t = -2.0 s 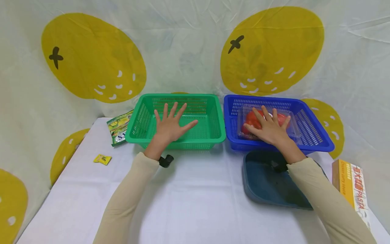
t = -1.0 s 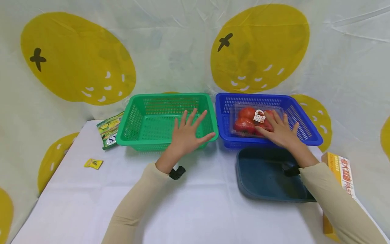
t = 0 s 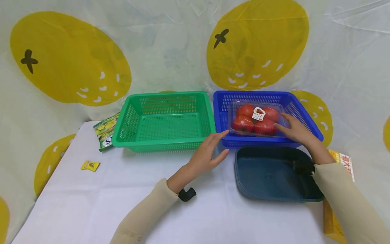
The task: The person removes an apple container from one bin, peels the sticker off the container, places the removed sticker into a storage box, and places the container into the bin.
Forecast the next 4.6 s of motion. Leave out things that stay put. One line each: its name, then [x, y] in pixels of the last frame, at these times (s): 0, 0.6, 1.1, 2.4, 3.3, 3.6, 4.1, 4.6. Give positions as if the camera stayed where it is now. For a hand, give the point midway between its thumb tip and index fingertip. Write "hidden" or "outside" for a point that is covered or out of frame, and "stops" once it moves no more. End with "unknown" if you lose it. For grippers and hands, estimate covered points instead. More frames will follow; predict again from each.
white and red label sticker: [258, 115] [258, 115] [258, 115] [257, 114] [256, 112] [258, 112] [260, 106] [261, 104]
right hand: [283, 118] [286, 115] [283, 116] [285, 116] [285, 114] [287, 114] [293, 111] [295, 109]

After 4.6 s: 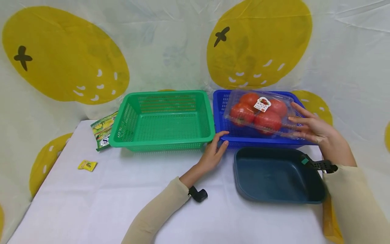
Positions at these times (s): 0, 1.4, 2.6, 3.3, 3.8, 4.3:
clear plastic container of red fruit: [259, 113] [253, 120] [230, 143] [206, 170] [195, 181] [189, 180]
white and red label sticker: [262, 104] [255, 112] [232, 134] [208, 162] [197, 174] [190, 175]
left hand: [233, 137] [228, 124] [203, 150] [178, 181] [168, 194] [164, 193]
right hand: [296, 110] [297, 114] [275, 139] [254, 165] [240, 174] [230, 175]

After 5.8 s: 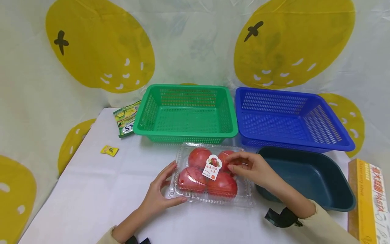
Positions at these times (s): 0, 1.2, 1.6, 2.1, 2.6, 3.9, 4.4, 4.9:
right hand: [232, 166] [220, 160] [219, 159] [220, 157] [220, 157] [219, 159] [222, 157] [225, 159]

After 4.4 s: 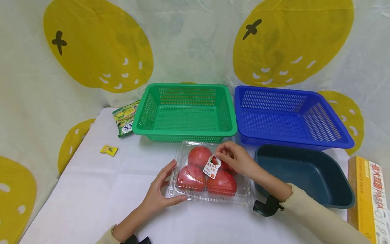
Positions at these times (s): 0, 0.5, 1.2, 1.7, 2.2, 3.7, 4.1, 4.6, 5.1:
white and red label sticker: [211, 167] [212, 167] [218, 164] [238, 164] [261, 166] [274, 174] [271, 174] stops
right hand: [221, 155] [224, 157] [235, 160] [256, 160] [277, 164] [289, 171] [286, 172] [285, 171] [282, 170]

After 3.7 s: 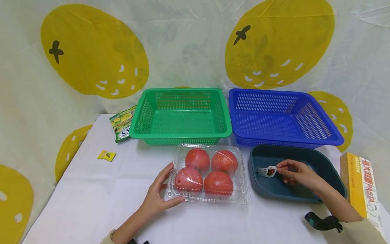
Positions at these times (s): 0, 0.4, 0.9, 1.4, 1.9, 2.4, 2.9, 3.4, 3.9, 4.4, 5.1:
right hand: [283, 169] [280, 170] [279, 169] [276, 168] [264, 173] [252, 180] [240, 176] [237, 170] [236, 172] [237, 173] [239, 176]

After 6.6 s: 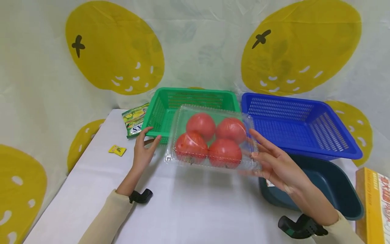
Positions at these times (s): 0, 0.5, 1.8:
clear plastic container of red fruit: [212, 138] [209, 118] [193, 116]
right hand: [256, 142] [246, 120] [219, 113]

